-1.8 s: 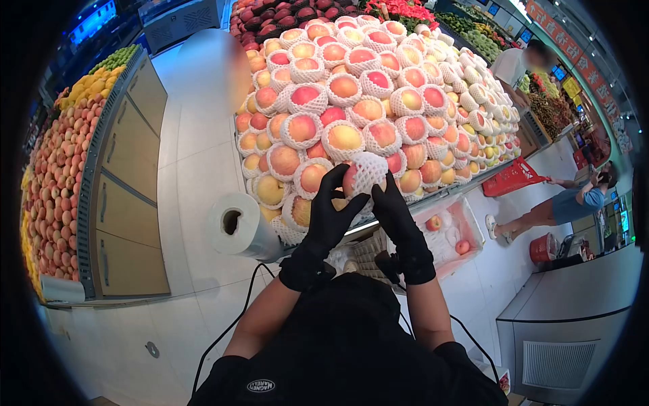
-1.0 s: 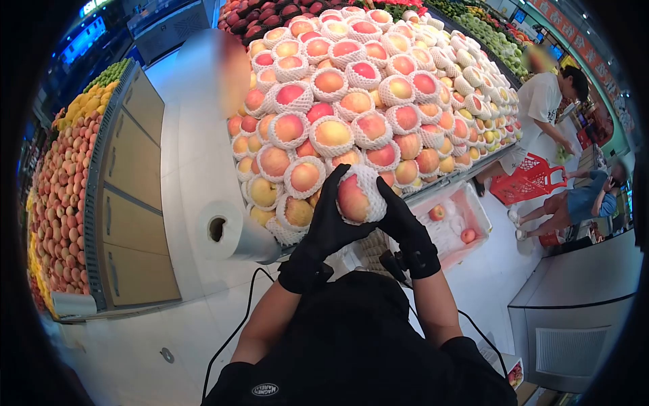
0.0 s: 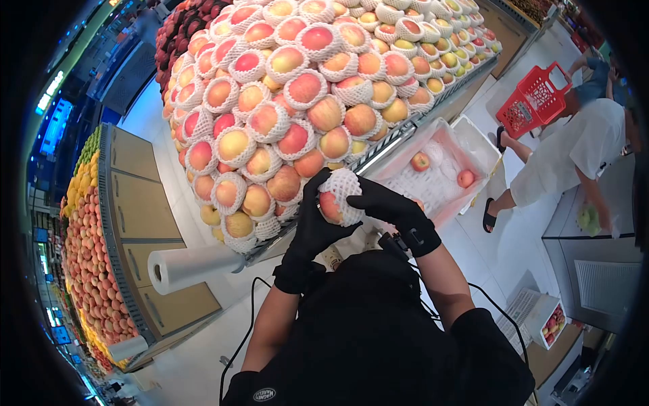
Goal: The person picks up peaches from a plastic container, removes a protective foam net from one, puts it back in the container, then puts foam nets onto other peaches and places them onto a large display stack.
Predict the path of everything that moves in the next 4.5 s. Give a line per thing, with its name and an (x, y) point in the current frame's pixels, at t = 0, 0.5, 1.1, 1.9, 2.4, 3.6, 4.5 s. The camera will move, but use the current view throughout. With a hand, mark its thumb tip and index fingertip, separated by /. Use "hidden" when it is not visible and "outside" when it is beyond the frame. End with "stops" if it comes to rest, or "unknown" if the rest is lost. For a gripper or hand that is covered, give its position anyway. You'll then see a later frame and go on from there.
peach in white foam net: (340, 198) (388, 183) (430, 202) (420, 160) (397, 122) (256, 14) (208, 35)
left hand: (361, 222)/(332, 173) (367, 209)/(345, 171) (344, 202)/(343, 189) (333, 215)/(326, 202) (266, 211)/(256, 202) (232, 176)/(215, 164) (229, 179)/(212, 167)
right hand: (347, 200)/(332, 176) (394, 188)/(379, 166) (429, 194)/(429, 193) (422, 156)/(414, 149) (399, 116)/(392, 107) (243, 23)/(259, 3) (205, 48)/(210, 25)

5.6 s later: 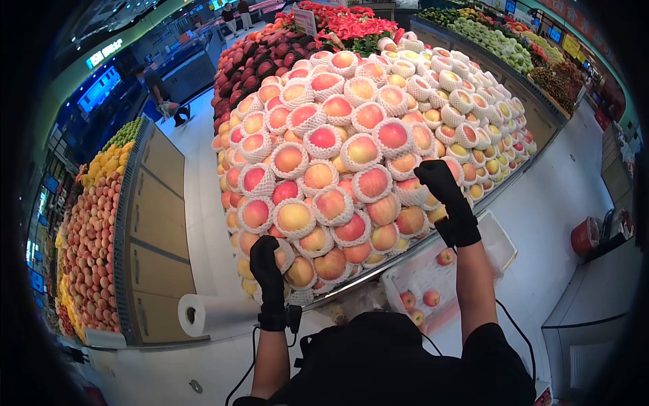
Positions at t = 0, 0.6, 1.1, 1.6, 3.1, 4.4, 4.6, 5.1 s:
pink-red peach: (482, 276) (482, 276) (482, 276) (482, 276) (484, 273) (469, 280) (468, 281) (462, 274)
left hand: (270, 248)/(271, 243) (329, 258)/(337, 271) (332, 274)/(346, 278) (366, 281)/(379, 286) (385, 283)/(389, 289) (368, 291)/(368, 308) (368, 292)/(366, 303) (342, 285)/(349, 290)
right hand: (416, 171)/(422, 180) (451, 260)/(450, 257) (454, 299)/(451, 294) (442, 306)/(444, 301) (479, 272)/(487, 269) (464, 277)/(474, 276) (464, 278)/(474, 275) (457, 273)/(468, 264)

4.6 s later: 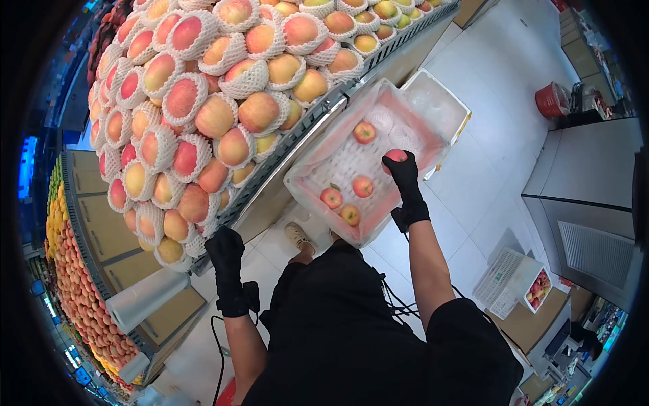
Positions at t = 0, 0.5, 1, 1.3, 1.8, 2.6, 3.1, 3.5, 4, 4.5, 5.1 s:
pink-red peach: (394, 160) (358, 163) (210, 204) (160, 242) (142, 256) (134, 260) (126, 269) (127, 274) (132, 270) (136, 260) (130, 258)
left hand: (227, 227)/(236, 239) (188, 234)/(203, 234) (194, 244)/(173, 220) (186, 255)/(153, 229) (169, 263)/(138, 237) (159, 266)/(126, 244) (146, 270)/(118, 255) (148, 280)/(121, 259) (141, 277)/(131, 252) (139, 261)/(133, 245) (131, 262)/(130, 245)
right hand: (385, 159)/(401, 152) (344, 164)/(368, 144) (212, 218)/(215, 177) (164, 255)/(165, 210) (152, 274)/(142, 228) (141, 271)/(138, 232) (135, 271)/(133, 240) (132, 270)/(131, 243) (134, 258)/(138, 243) (137, 246)/(139, 229) (134, 252)/(140, 232)

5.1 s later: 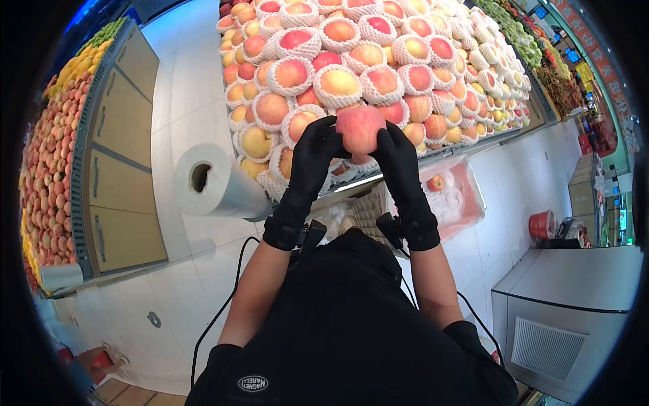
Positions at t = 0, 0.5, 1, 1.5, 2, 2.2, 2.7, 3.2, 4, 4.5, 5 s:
pink-red peach: (360, 130) (353, 138) (346, 130) (355, 127) (342, 141) (342, 146) (340, 153) (327, 144) (324, 139) (329, 145) (347, 150)
left hand: (338, 135)/(338, 121) (333, 139)/(335, 127) (338, 140)/(333, 121) (334, 140)/(328, 115) (349, 167)/(327, 123) (352, 174)/(327, 123) (350, 176)/(330, 133) (322, 144)/(315, 129) (307, 133)/(321, 129) (339, 162)/(319, 129) (361, 176)/(339, 130)
right hand: (380, 131)/(371, 123) (375, 132)/(359, 124) (374, 125)/(367, 114) (382, 125)/(373, 116) (366, 138)/(359, 124) (366, 137)/(356, 125) (366, 139)/(350, 127) (355, 137)/(343, 130) (353, 137)/(344, 129) (355, 138)/(345, 130) (373, 139)/(362, 131)

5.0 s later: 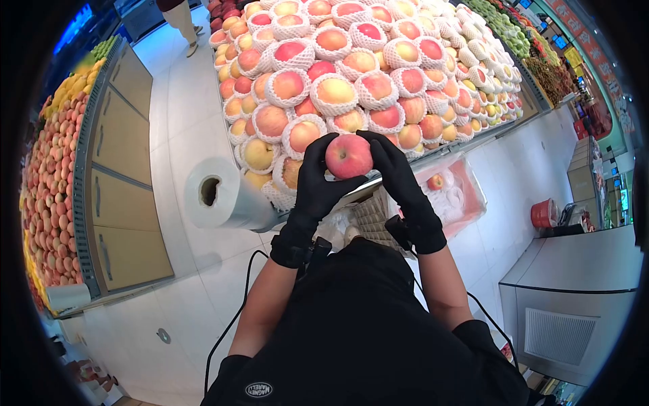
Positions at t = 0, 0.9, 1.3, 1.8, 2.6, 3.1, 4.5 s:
pink-red peach: (349, 156) (424, 164) (440, 164) (434, 173) (402, 186) (406, 184) (416, 154)
white foam net: hidden (451, 178) (451, 178) (451, 178) (451, 178) (452, 179) (452, 139)
left hand: (364, 180)/(339, 138) (436, 183)/(423, 144) (449, 182)/(440, 149) (443, 191)/(432, 160) (411, 203)/(396, 173) (416, 201)/(400, 172) (420, 154)/(409, 147)
right hand: (373, 144)/(361, 136) (442, 150)/(429, 144) (449, 158)/(436, 154) (445, 180)/(439, 187) (444, 190)/(444, 188) (449, 181)/(451, 179) (459, 149)/(462, 137)

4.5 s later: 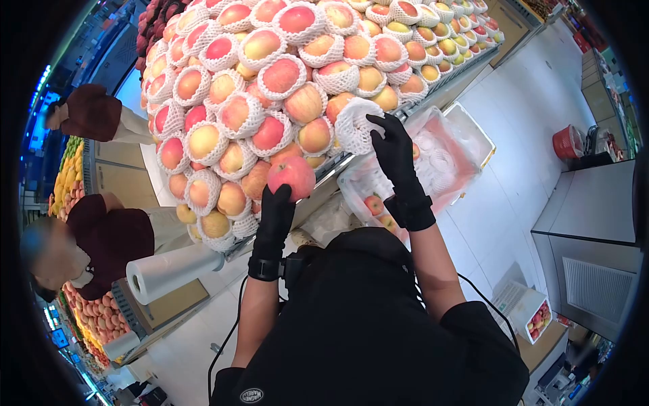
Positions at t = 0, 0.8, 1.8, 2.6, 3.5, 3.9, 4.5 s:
pink-red peach: (291, 179) (305, 159) (324, 152) (326, 145) (317, 139) (319, 142) (327, 153)
white foam net: (359, 125) (301, 135) (312, 119) (306, 125) (328, 163) (331, 167) (305, 124)
left hand: (282, 185)/(289, 167) (311, 163)/(302, 149) (320, 181)/(292, 146) (317, 176)/(295, 145) (295, 157)/(307, 151) (295, 157)/(310, 158) (325, 183)/(300, 145)
right hand: (373, 134)/(371, 117) (313, 180)/(316, 142) (321, 179)/(337, 121) (319, 180)/(334, 124) (343, 142)/(340, 123) (344, 138)/(341, 127) (328, 182)/(335, 122)

